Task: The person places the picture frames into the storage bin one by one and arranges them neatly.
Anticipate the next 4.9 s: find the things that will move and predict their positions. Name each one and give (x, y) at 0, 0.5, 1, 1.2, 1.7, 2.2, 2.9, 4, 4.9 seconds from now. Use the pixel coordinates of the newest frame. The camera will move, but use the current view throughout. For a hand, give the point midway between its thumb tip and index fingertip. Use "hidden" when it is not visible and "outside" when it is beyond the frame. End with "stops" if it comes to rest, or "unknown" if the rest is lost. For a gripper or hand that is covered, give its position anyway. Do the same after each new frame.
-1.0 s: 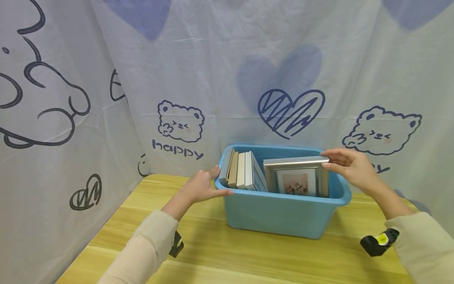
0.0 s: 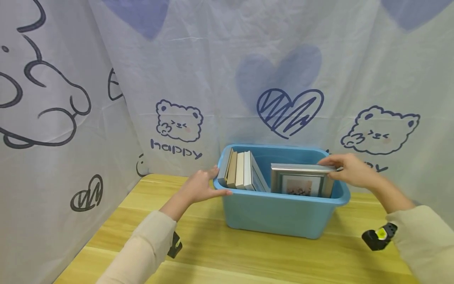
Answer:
silver picture frame: (302, 183) (307, 183) (309, 185) (310, 185) (310, 184) (311, 185) (309, 180) (277, 171) (262, 170)
right hand: (315, 169) (301, 171) (284, 171) (278, 171) (277, 168) (277, 168) (277, 168) (266, 179) (256, 177)

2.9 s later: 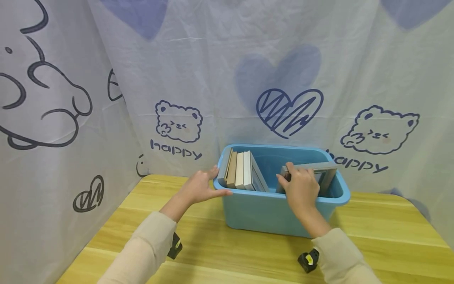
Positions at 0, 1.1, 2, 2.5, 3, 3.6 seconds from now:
silver picture frame: (309, 180) (277, 170) (262, 170) (258, 171) (259, 171) (261, 173)
right hand: (277, 168) (266, 179) (256, 177) (252, 181) (253, 179) (267, 173)

